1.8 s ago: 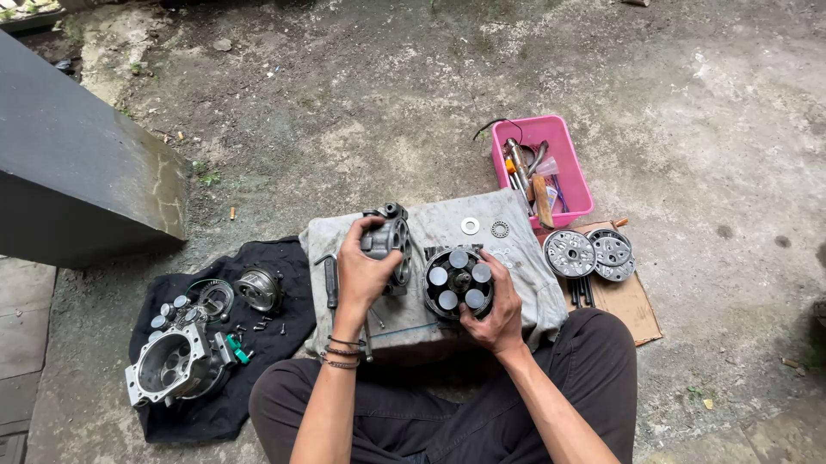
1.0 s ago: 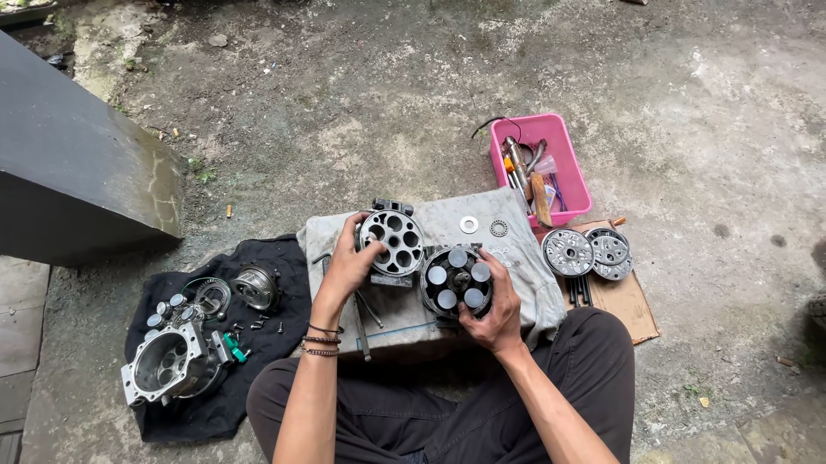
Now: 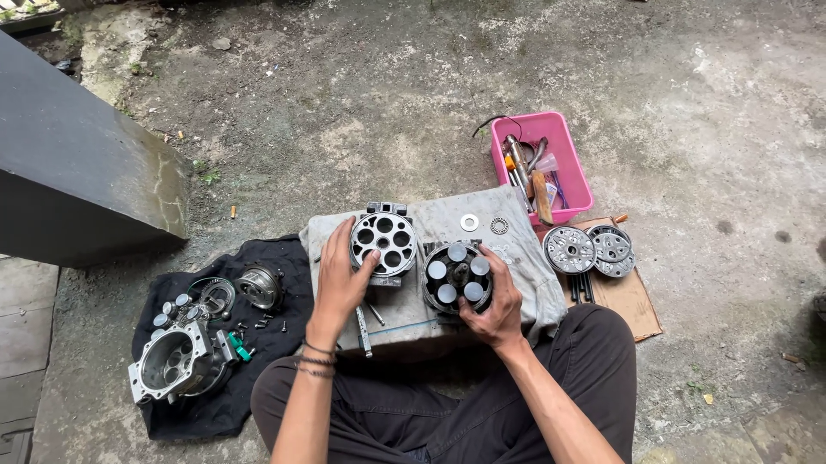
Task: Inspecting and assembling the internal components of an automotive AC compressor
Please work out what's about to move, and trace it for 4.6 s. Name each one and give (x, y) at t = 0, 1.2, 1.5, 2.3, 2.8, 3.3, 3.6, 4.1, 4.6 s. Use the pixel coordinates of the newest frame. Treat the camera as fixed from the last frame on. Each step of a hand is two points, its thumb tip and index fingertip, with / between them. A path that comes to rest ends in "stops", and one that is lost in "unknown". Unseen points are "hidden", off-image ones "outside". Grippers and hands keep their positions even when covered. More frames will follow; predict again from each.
compressor housing with five pistons and shaft: (457, 278) (499, 265) (491, 275) (484, 291) (465, 294) (444, 312) (447, 319) (457, 312) (481, 306)
left hand: (377, 253)/(356, 217) (490, 317)/(449, 258) (503, 316)/(443, 257) (485, 309)/(442, 258) (414, 313)/(423, 264) (407, 315)/(429, 268) (415, 323)/(422, 262) (421, 323)/(434, 266) (436, 310)/(464, 301)
right hand: (453, 297)/(475, 255) (533, 275)/(527, 277) (532, 280)/(519, 282) (530, 286)/(499, 288) (494, 311)/(475, 311) (434, 354)/(482, 305) (450, 365)/(473, 302) (462, 344)/(489, 291) (477, 329)/(510, 284)

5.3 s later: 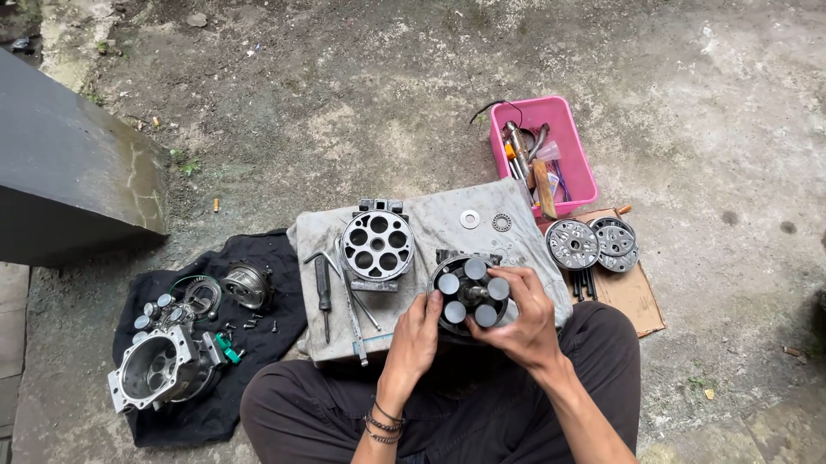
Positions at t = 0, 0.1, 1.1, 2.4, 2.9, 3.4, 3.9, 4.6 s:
left hand: (438, 296)/(435, 322) (437, 295)/(432, 321) (438, 296)/(422, 322) (432, 303)/(418, 310) stops
right hand: (470, 321)/(489, 272) (470, 319)/(488, 270) (463, 313)/(486, 270) (453, 331)/(484, 276) (455, 334)/(485, 278) (455, 334)/(484, 277) (456, 335)/(484, 279) (504, 246)/(509, 225)

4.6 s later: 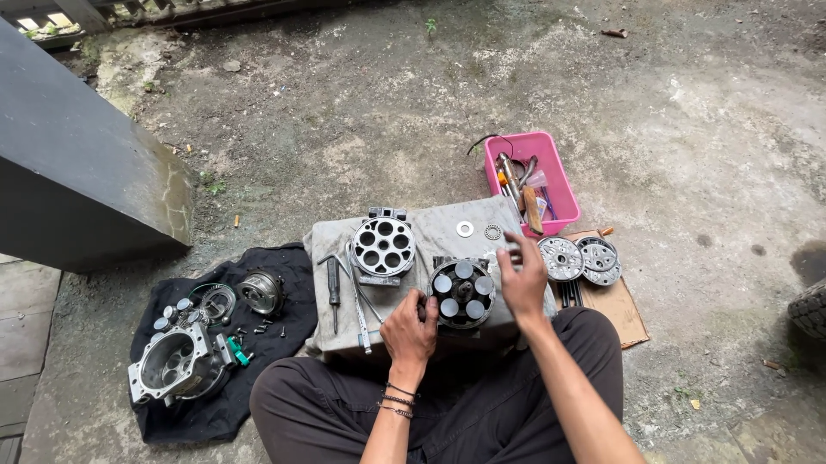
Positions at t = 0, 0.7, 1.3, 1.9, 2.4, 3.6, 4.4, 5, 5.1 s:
small needle thrust bearing ring: (493, 232) (496, 236) (499, 238) (497, 238) (500, 237) (506, 234) (500, 235) (501, 294) (488, 303)
left hand: (436, 299)/(424, 308) (435, 300)/(422, 307) (436, 299)/(423, 308) (436, 300)/(424, 308) (437, 300)/(423, 308) (433, 318)/(428, 315) (425, 320)/(425, 314) (451, 338)/(456, 311) (468, 331)/(467, 300)
right hand: (501, 249)/(505, 232) (497, 236)/(502, 230) (501, 234)/(498, 229) (500, 237)/(496, 229) (499, 232)/(501, 235) (505, 230)/(501, 229) (500, 233)/(497, 237) (507, 300)/(500, 279) (496, 310)/(492, 305)

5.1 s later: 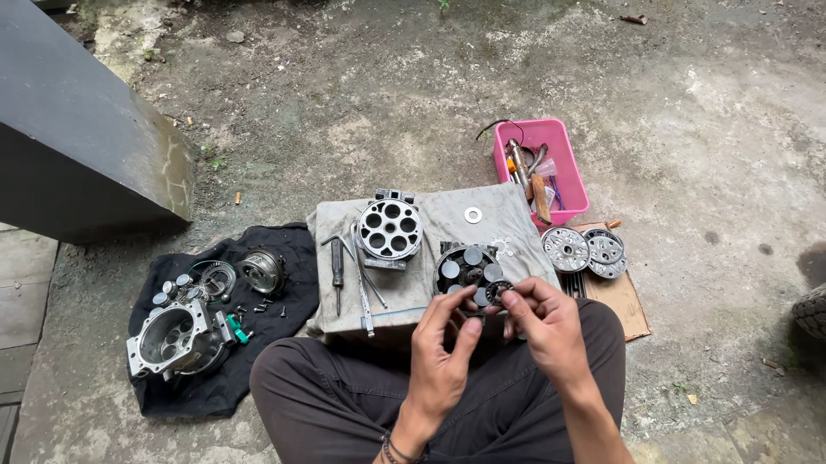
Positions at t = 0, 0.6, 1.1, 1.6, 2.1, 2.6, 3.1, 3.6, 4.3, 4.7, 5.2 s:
small needle thrust bearing ring: (498, 294) (492, 331) (501, 373) (425, 331) (441, 341) (499, 339) hidden hidden hidden (494, 324) (489, 325)
left hand: (479, 323)/(479, 291) (485, 338)/(482, 326) (487, 366)/(481, 365) (428, 338)/(422, 327) (443, 344)/(439, 341) (500, 339)/(500, 334) (507, 336)/(509, 328) (505, 329)/(506, 323) (513, 335)/(512, 325) (491, 327)/(492, 323) (487, 329)/(486, 318)
right hand: (507, 301)/(502, 296) (499, 342)/(502, 327) (513, 376)/(515, 372) (588, 305)/(573, 337) (525, 323)/(536, 334) (580, 316)/(570, 306) (509, 341)/(506, 324) (509, 338)/(509, 319) (518, 325)/(511, 329) (541, 322)/(528, 312) (518, 331)/(511, 314)

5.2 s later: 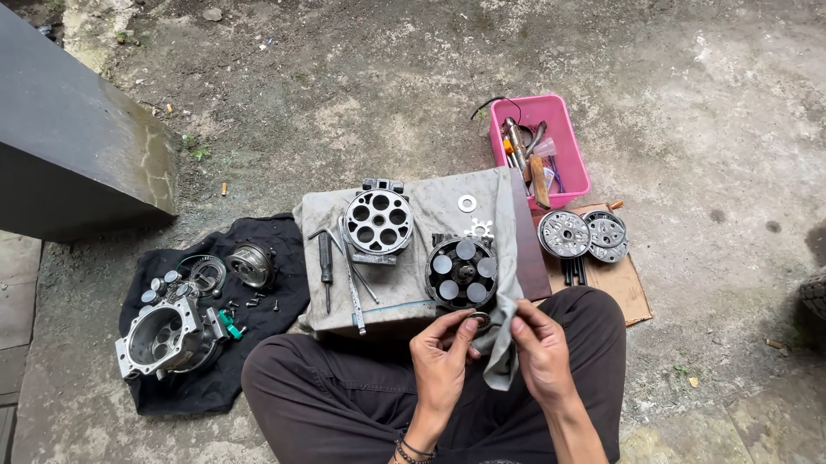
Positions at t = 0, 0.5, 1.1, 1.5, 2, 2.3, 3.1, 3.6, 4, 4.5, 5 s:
small needle thrust bearing ring: (479, 321) (501, 330) (506, 336) (471, 305) (471, 268) (468, 265) (464, 273) (463, 276) (463, 276) hidden hidden
left hand: (476, 326)/(475, 314) (492, 341)/(495, 334) (499, 343)/(503, 336) (469, 308)/(464, 293) (465, 271)/(465, 260) (463, 272)/(468, 253) (460, 287)/(459, 267) (460, 291)/(442, 265) (456, 301)/(455, 280) stops
right hand: (510, 324)/(503, 306) (509, 333)/(507, 322) (507, 337)/(508, 330) (514, 307)/(520, 282) (480, 281)/(479, 260) (477, 276)/(473, 258) (469, 282)/(466, 269) (476, 283)/(483, 258) (491, 294)/(475, 284) (487, 298)/(469, 278) (486, 301)/(474, 283)

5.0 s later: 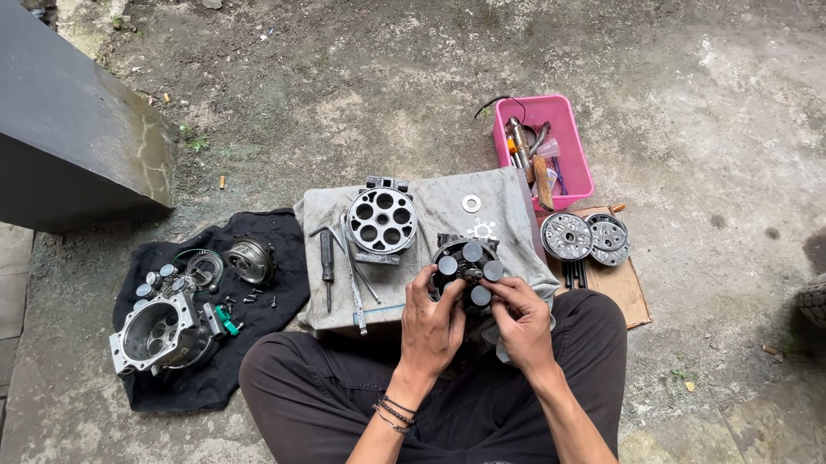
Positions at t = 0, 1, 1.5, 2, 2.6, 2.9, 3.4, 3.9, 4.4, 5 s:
left hand: (458, 299)/(465, 282) (457, 302)/(463, 272) (460, 301)/(462, 276) (457, 299)/(459, 276) (457, 302)/(458, 278) (459, 303)/(461, 277) (454, 313)/(456, 274) (452, 313)/(454, 273) (453, 310)/(455, 275) (492, 316)/(437, 262)
right hand: (493, 302)/(481, 284) (491, 301)/(478, 279) (491, 302)/(478, 281) (490, 301)/(476, 280) (489, 303)/(478, 282) (489, 303)/(476, 279) (487, 306)/(481, 286) (489, 308)/(480, 281) (490, 307)/(488, 289) (526, 307)/(534, 296)

